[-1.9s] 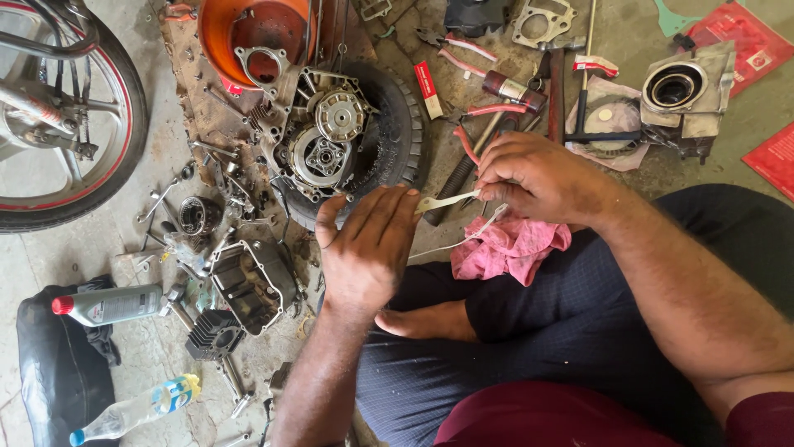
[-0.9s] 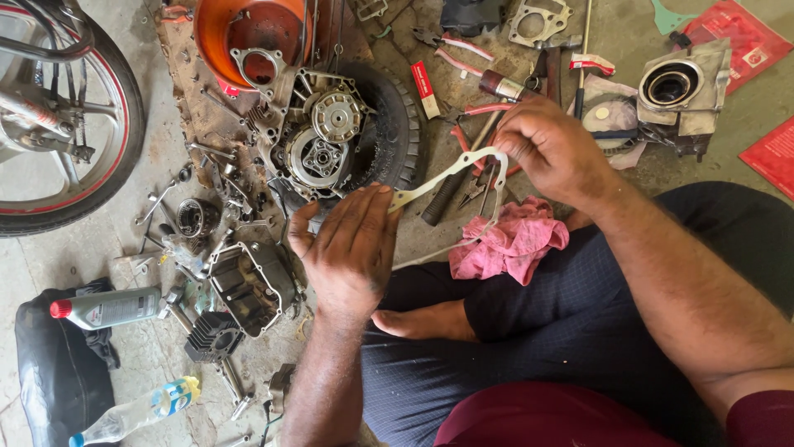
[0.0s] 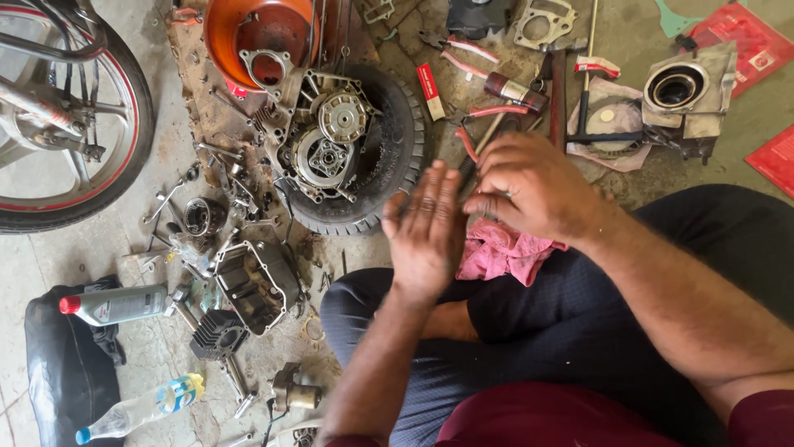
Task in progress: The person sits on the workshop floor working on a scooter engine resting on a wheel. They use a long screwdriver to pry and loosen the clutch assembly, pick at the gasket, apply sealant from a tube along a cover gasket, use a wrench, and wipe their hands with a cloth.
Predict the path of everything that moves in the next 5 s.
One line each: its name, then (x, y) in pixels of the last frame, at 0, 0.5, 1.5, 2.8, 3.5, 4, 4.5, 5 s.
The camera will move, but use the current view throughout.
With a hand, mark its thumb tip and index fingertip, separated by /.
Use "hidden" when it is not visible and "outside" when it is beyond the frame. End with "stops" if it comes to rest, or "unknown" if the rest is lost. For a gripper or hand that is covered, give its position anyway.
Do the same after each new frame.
cream engine cover gasket: (464, 211) (454, 199) (467, 205) (449, 190) (445, 189) (440, 185) (460, 208) (458, 205)
left hand: (460, 203)/(444, 170) (445, 195)/(432, 167) (453, 209)/(468, 175) (393, 194)/(404, 167) (390, 190)/(394, 170) (384, 186)/(381, 167) (434, 186)/(418, 155) (439, 191)/(443, 166)
right hand: (467, 215)/(486, 200) (476, 185)/(475, 178) (473, 208)/(472, 192) (511, 150)/(501, 146) (486, 162)/(490, 155) (496, 156)/(482, 149) (473, 179)/(480, 171) (477, 177)/(470, 170)

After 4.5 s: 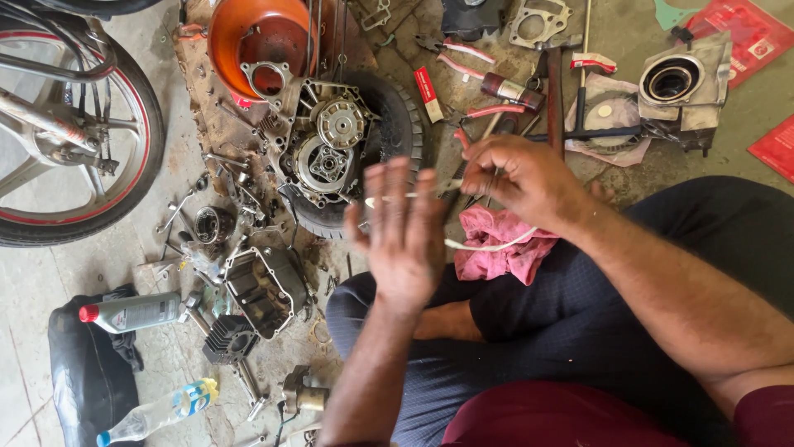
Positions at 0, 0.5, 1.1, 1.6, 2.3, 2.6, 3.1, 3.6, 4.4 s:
cream engine cover gasket: (455, 215) (453, 212) (449, 205) (449, 206) (448, 212) (441, 202) (439, 193) (434, 200) (389, 215)
left hand: (428, 195)/(410, 166) (433, 200)/(436, 176) (418, 204)/(426, 179) (420, 203)/(425, 179) (422, 207)/(423, 185) (409, 204)/(406, 184) (392, 204)/(384, 186) (372, 227)/(360, 214) (340, 248)/(325, 241)
right hand: (467, 186)/(473, 178) (471, 184)/(464, 178) (481, 187)/(460, 173) (474, 195)/(457, 181) (464, 203)/(459, 194) (471, 195)/(471, 188) (491, 183)/(490, 180) (497, 179)/(480, 171) (450, 181)/(446, 171)

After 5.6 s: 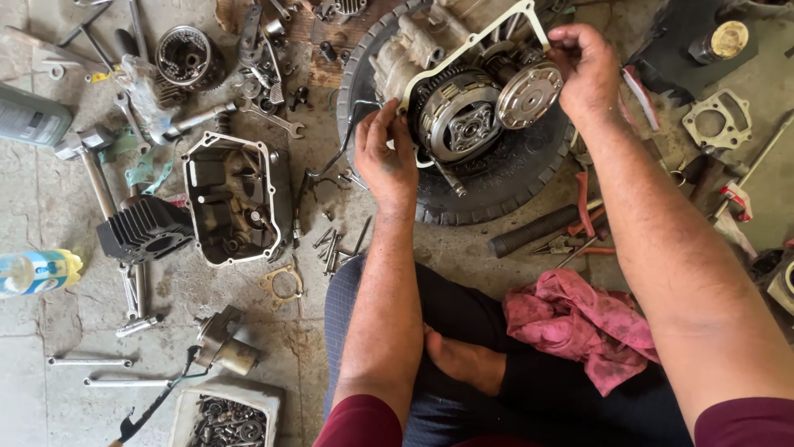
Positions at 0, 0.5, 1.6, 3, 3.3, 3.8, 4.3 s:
cream engine cover gasket: (478, 81) (474, 64) (467, 64) (473, 64) (477, 66) (475, 68) (473, 79)
left hand: (397, 118)/(395, 102) (391, 110)/(386, 91) (389, 114)/(375, 92) (397, 116)/(389, 101) (400, 113)/(395, 102) (405, 116)/(398, 102) (411, 123)/(403, 97)
right hand: (555, 51)/(556, 37) (555, 80)/(559, 59) (520, 90)/(539, 60) (540, 91)/(562, 40) (560, 9)/outside (482, 21)/(485, 15) (479, 50)/(487, 12)

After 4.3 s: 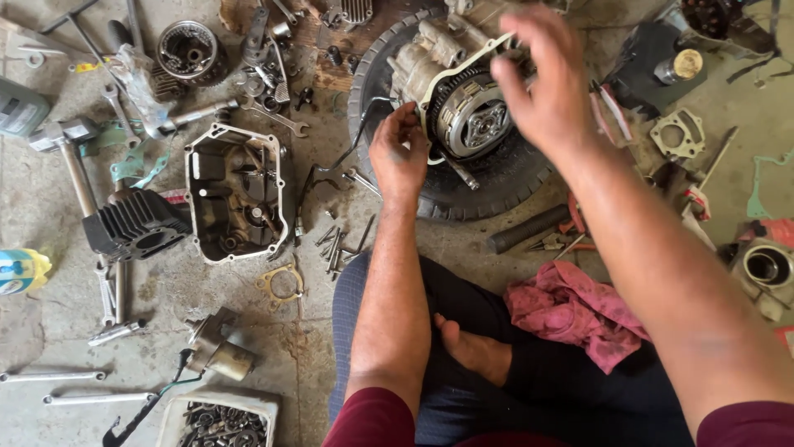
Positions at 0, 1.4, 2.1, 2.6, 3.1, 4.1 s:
cream engine cover gasket: (476, 92) (496, 103) stops
pink cloth: (576, 310) (553, 230) (595, 245) (536, 244) (592, 257) (604, 304)
left hand: (415, 129)/(409, 104) (544, 232)/(532, 228) (605, 303)/(592, 266) (523, 224)/(511, 220) (550, 285)/(549, 249) (294, 223)/(295, 223)
right hand: (496, 63)/(507, 29) (594, 278)/(567, 272) (615, 234)/(591, 213) (590, 274)/(563, 276) (600, 245)/(597, 239) (576, 274)/(592, 269)

